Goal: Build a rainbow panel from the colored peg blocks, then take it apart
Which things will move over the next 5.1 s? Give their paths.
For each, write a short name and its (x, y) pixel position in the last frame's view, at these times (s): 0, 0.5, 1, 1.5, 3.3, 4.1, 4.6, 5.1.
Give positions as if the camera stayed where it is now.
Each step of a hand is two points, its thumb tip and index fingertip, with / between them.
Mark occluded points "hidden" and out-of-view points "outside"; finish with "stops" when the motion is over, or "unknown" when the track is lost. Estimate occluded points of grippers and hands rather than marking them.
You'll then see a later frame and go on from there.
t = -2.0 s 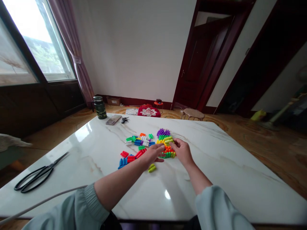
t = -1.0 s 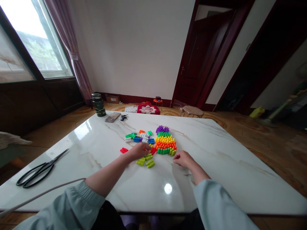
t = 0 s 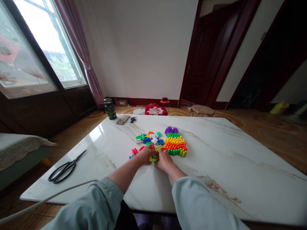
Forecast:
lime green peg block: hidden hidden hidden (158, 150) (185, 158) (177, 156) stops
bunch of lime green peg blocks: (154, 158) (155, 156) (155, 153) (151, 148) hidden (158, 157) (158, 158) (158, 155)
left hand: (150, 164)/(158, 154) (149, 160)/(156, 153) (151, 156)/(154, 152) (152, 152)/(152, 147) unknown
right hand: (156, 166)/(158, 153) (154, 161)/(157, 154) (154, 155)/(155, 152) (154, 151)/(156, 150) (189, 160)/(187, 157) (183, 157)/(181, 155) (181, 153)/(178, 153) (180, 152)/(177, 149)

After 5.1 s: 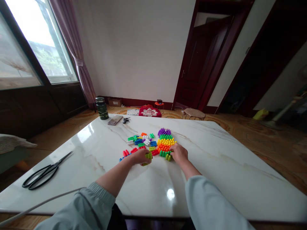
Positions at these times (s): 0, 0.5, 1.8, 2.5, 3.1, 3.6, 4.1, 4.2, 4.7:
bunch of lime green peg blocks: (148, 157) (150, 156) (151, 156) (151, 156) (152, 156) (151, 156) (151, 155) (151, 156) (148, 149)
green peg block: (170, 151) (163, 134) hidden hidden hidden hidden hidden hidden hidden
green peg block: (163, 154) (163, 154) (161, 153) (176, 135) (176, 138) (175, 137) (174, 137) (173, 137) (171, 136)
left hand: (150, 162)/(152, 160) (150, 164)/(153, 159) (152, 163)/(154, 158) (151, 163)/(153, 158) (153, 162)/(155, 158) (153, 162)/(155, 158) (152, 162)/(154, 156) (152, 161)/(154, 156) (151, 154)/(151, 149)
right hand: (172, 154)/(169, 151) (165, 134)/(166, 134) (162, 151)/(163, 151) (178, 135)/(179, 135) (178, 134)/(176, 133) unknown

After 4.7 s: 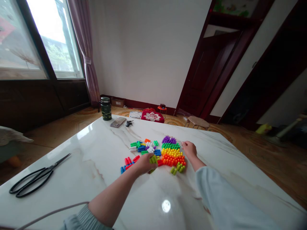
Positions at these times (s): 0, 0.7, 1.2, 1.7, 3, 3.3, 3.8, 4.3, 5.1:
bunch of lime green peg blocks: (153, 160) (140, 151) (142, 150) (143, 150) (144, 150) (144, 150) (144, 150) (151, 159) (162, 164)
green peg block: (156, 143) (156, 143) (154, 142) (176, 136) (182, 146) (184, 148) (181, 148) (179, 148) hidden
left hand: (157, 166)/(157, 160) (142, 146)/(139, 144) (146, 147)/(142, 144) (147, 148)/(143, 143) (149, 148)/(145, 144) (149, 148)/(146, 144) (149, 149)/(146, 144) (154, 163)/(153, 153) (161, 158)/(161, 156)
right hand: (181, 143)/(180, 146) (167, 149)/(162, 147) (155, 142)/(155, 142) (178, 135)/(178, 137) unknown

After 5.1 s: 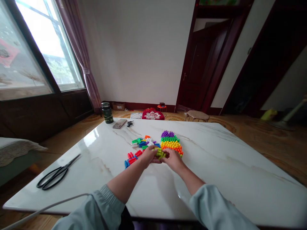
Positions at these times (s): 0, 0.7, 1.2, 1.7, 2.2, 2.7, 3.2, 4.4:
bunch of lime green peg blocks: (160, 154) (157, 155) (159, 159) (165, 156) stops
lime green peg block: (165, 154) (180, 150) (175, 151) (173, 153) (173, 154) (174, 156) (171, 156) hidden
left hand: (159, 149)/(159, 148) (158, 157)/(157, 153) (161, 162)/(160, 156) (163, 158)/(163, 158) (164, 158)/(165, 156) (164, 159)/(163, 157) (165, 165)/(166, 163) (132, 149)/(137, 141)
right hand: (161, 160)/(160, 154) (181, 149)/(180, 147) (178, 152)/(176, 150) (176, 153)/(174, 152) (176, 153)/(174, 152) (175, 158)/(177, 156) (173, 159)/(171, 157) (162, 168)/(160, 163)

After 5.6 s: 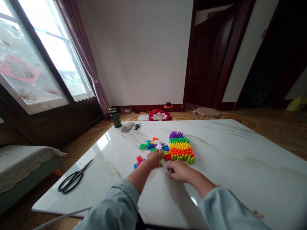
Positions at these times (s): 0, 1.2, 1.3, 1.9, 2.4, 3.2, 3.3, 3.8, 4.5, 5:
lime green peg block: hidden (166, 147) (172, 149) (183, 149) (188, 160) (184, 159) (184, 159) (184, 161) (185, 163) hidden
lime green peg block: (160, 162) hidden hidden (167, 161) (160, 165) (161, 161) (162, 160) (162, 161) (162, 156) (171, 155)
left hand: (162, 168)/(164, 155) (167, 150)/(168, 147) (172, 150)/(171, 148) (179, 158)/(177, 156) (166, 164)/(168, 159) (168, 151)/(167, 155) (169, 151)/(168, 155) (169, 150)/(167, 153) (163, 143)/(166, 150) (171, 153)/(171, 151)
right hand: (172, 177)/(168, 174) (173, 158)/(171, 152) (175, 153)/(173, 146) (185, 150)/(185, 149) (191, 161)/(189, 160) (186, 160)/(185, 160) (186, 160)/(185, 160) (186, 157)/(186, 158) (186, 168)/(182, 167) (175, 158)/(172, 151)

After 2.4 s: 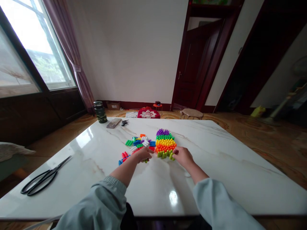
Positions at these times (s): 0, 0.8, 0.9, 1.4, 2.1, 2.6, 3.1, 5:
lime green peg block: (146, 160) (147, 157) (148, 156) (147, 156) (148, 152) (157, 151) (160, 151) (173, 186)
left hand: (152, 159)/(154, 155) (155, 147)/(153, 151) (155, 147)/(154, 150) (156, 146)/(154, 149) (150, 139)/(153, 146) (157, 149)/(157, 147) (161, 147)/(162, 149) (158, 166)/(158, 165)
right hand: (175, 156)/(173, 155) (170, 155)/(169, 155) (170, 155)/(169, 155) (170, 153)/(170, 154) (170, 163)/(167, 162) (161, 153)/(158, 147) (161, 147)/(160, 148) (171, 193)/(174, 185)

